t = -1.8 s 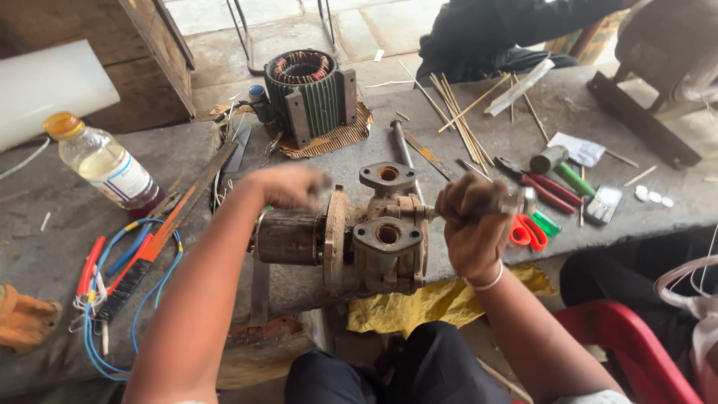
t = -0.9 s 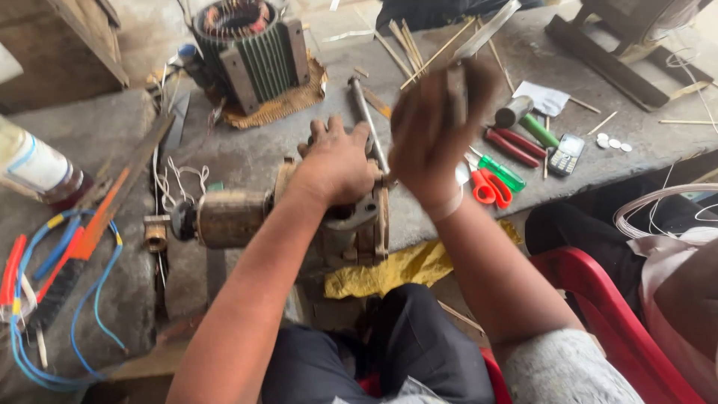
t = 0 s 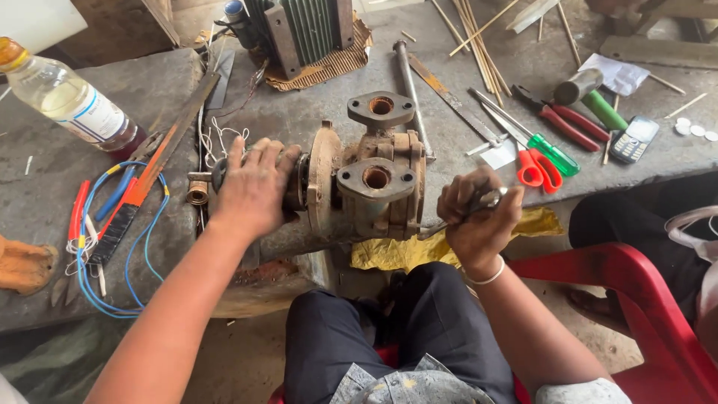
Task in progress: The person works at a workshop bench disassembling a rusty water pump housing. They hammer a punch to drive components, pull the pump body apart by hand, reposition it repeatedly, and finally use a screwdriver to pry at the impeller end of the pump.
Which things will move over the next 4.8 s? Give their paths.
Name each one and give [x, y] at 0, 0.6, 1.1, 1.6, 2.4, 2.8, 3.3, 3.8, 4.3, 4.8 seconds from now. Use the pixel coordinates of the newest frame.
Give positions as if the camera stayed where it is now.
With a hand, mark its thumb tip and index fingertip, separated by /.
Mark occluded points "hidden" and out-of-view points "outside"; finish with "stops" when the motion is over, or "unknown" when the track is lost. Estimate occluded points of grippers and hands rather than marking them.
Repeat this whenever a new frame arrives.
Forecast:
steel spanner: [462, 213] [463, 226] [453, 191] [435, 165] [429, 170] [456, 173] [451, 129] [451, 161] [431, 123] [417, 131]
left hand: [276, 207]/[289, 145] [329, 123]/[329, 85] [422, 112]/[404, 104] [399, 123]/[402, 111] [403, 124]/[405, 117] [395, 130]/[391, 122] [394, 138]/[387, 124] [397, 142]/[389, 127] stops
right hand: [526, 191]/[471, 203] [533, 220]/[475, 231] [510, 160]/[469, 184] [454, 98]/[449, 91] [418, 139]/[442, 121] [448, 123]/[464, 97] [464, 94]/[457, 82] [450, 153]/[447, 141] [438, 71]/[438, 70] [428, 67]/[429, 66]

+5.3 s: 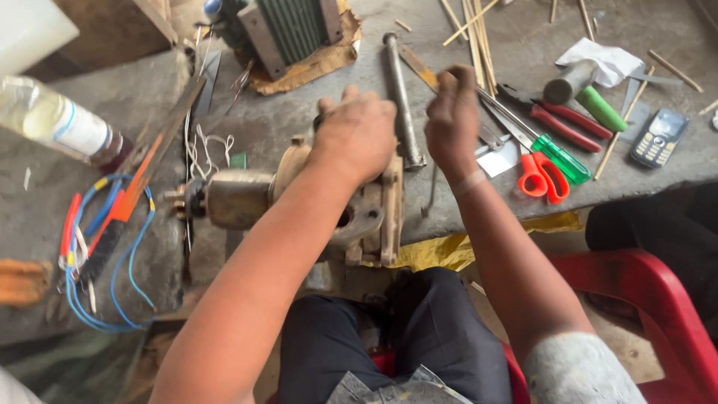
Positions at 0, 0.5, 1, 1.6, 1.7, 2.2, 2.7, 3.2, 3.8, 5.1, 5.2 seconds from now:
rusty water pump with rotor: [309, 202] [329, 194] [334, 193] [331, 193] [329, 193] [334, 198] [319, 204] [315, 203] stops
steel spanner: [438, 157] [437, 253] [433, 224] [434, 169] [434, 164] [438, 169] [484, 111] [451, 118] stops
left hand: [380, 130]/[387, 126] [388, 124]/[393, 118] [395, 123]/[405, 113] [398, 120]/[402, 109] [398, 123]/[403, 112] [402, 126]/[400, 111] [308, 159]/[305, 93] [280, 213]/[284, 175] [283, 216]/[282, 177] [272, 218]/[278, 172] [272, 208]/[289, 177]
right hand: [442, 81]/[440, 78] [479, 257]/[467, 236] [457, 190]/[468, 180] [462, 83]/[456, 82] [461, 78]/[456, 75] [447, 108]/[445, 104] [516, 97]/[521, 94] [332, 244]/[319, 213] [331, 243]/[318, 212] [305, 236]/[307, 201] [303, 239]/[307, 206]

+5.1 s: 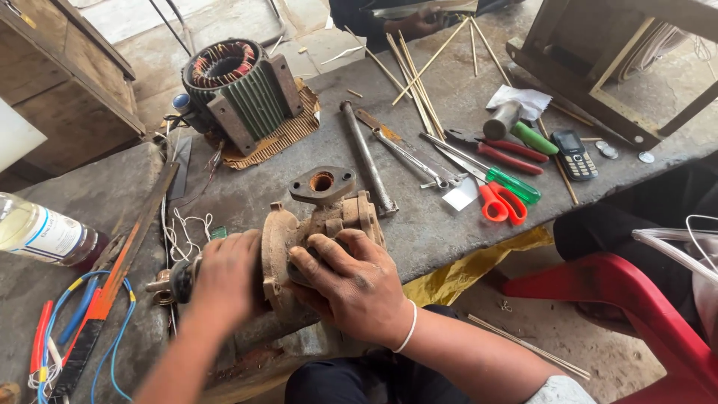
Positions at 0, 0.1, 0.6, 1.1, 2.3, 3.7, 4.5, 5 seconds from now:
left hand: [257, 280]/[258, 234] [256, 271]/[269, 237] [271, 290]/[256, 242] [275, 284]/[286, 247] [260, 284]/[247, 238] [280, 287]/[268, 237] [272, 286]/[263, 240] [279, 281]/[259, 243]
right hand: [295, 288]/[292, 252] [293, 290]/[293, 256] [294, 291]/[291, 255] [291, 283]/[288, 244] [273, 288]/[292, 254] [288, 269]/[305, 243] [288, 271]/[307, 244] [290, 264]/[305, 241]

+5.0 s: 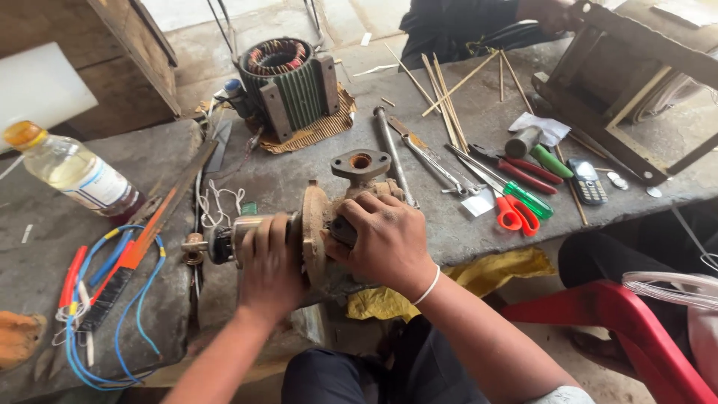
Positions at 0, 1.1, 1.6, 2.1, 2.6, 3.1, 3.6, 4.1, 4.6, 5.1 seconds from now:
left hand: [302, 259]/[290, 221] [300, 254]/[296, 211] [303, 252]/[300, 217] [311, 249]/[304, 225] [311, 244]/[303, 213] [290, 249]/[296, 207] [310, 250]/[305, 219] [310, 255]/[303, 226] [304, 247]/[300, 204] [300, 243]/[300, 214]
right hand: [326, 235]/[343, 216] [329, 230]/[344, 211] [332, 233]/[348, 215] [331, 226]/[347, 207] [334, 230]/[349, 212] [331, 224]/[344, 203] [337, 219]/[349, 204] [336, 221]/[351, 206] [330, 223]/[345, 208] [332, 233]/[352, 220]

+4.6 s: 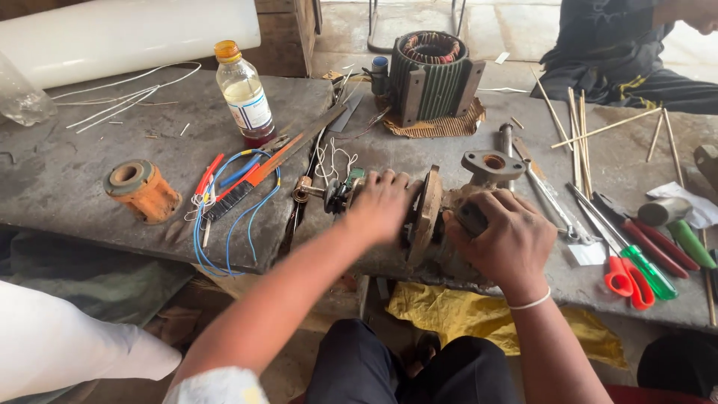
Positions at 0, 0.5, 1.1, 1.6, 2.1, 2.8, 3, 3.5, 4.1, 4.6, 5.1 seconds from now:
rusty water pump with rotor: [438, 217] [438, 224] [439, 220] [439, 220] [440, 218] [438, 223] [438, 221] [438, 220] [437, 225] [435, 225] [417, 223]
left hand: [397, 229]/[407, 189] [393, 224]/[402, 198] [401, 223]/[402, 198] [407, 222]/[411, 193] [393, 220]/[402, 199] [392, 230]/[400, 196] [393, 226]/[401, 198] [393, 243]/[390, 214] [395, 223]/[405, 190] [400, 232]/[406, 199] [368, 235]/[383, 188]
right hand: [449, 214]/[470, 206] [447, 224]/[471, 219] [449, 211]/[471, 200] [452, 213]/[473, 211] [452, 211]/[474, 206] [450, 218]/[470, 207] [452, 221]/[470, 207] [451, 216]/[469, 207] [449, 219]/[471, 208] [445, 224]/[466, 210] [548, 164]/[526, 166]

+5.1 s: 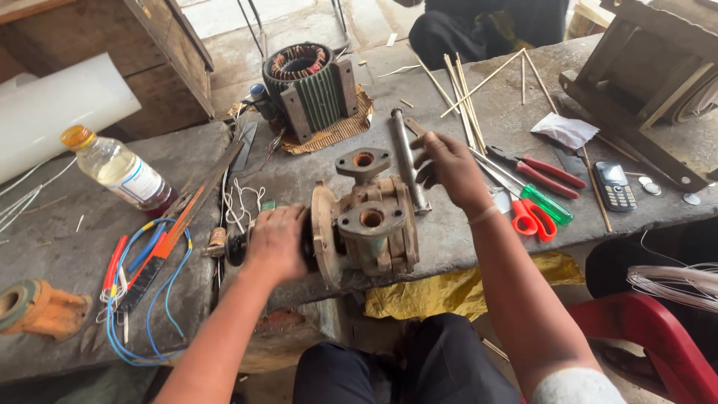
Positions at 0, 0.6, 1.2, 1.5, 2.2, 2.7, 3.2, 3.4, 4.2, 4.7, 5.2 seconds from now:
rusty water pump with rotor: [339, 230] [337, 231] [330, 234] [325, 235] [324, 235] [329, 235] stops
steel spanner: [449, 168] [449, 168] [449, 168] [449, 168] [449, 168] [449, 168] [447, 165] [458, 152] [428, 295] [430, 290] [432, 289]
long steel rod: [409, 160] [455, 187] [511, 205] [544, 215] [577, 229] [409, 201] [404, 186] stops
left hand: [295, 258]/[294, 209] [295, 262]/[293, 215] [307, 260]/[301, 212] [308, 263]/[300, 211] [302, 262]/[296, 213] [303, 253]/[294, 225] [294, 260]/[290, 215] [304, 263]/[291, 220] [286, 256]/[284, 209] [296, 239]/[294, 225] [421, 222]/[393, 194]
right hand: [416, 140]/[405, 146] [454, 217]/[449, 228] [500, 253]/[493, 274] [489, 264]/[481, 282] [527, 261]/[502, 277] [415, 217]/[425, 217] [445, 161]/[455, 155] [451, 164]/[462, 156] [423, 300]/[424, 270] [425, 296]/[424, 264] [432, 306]/[427, 284]

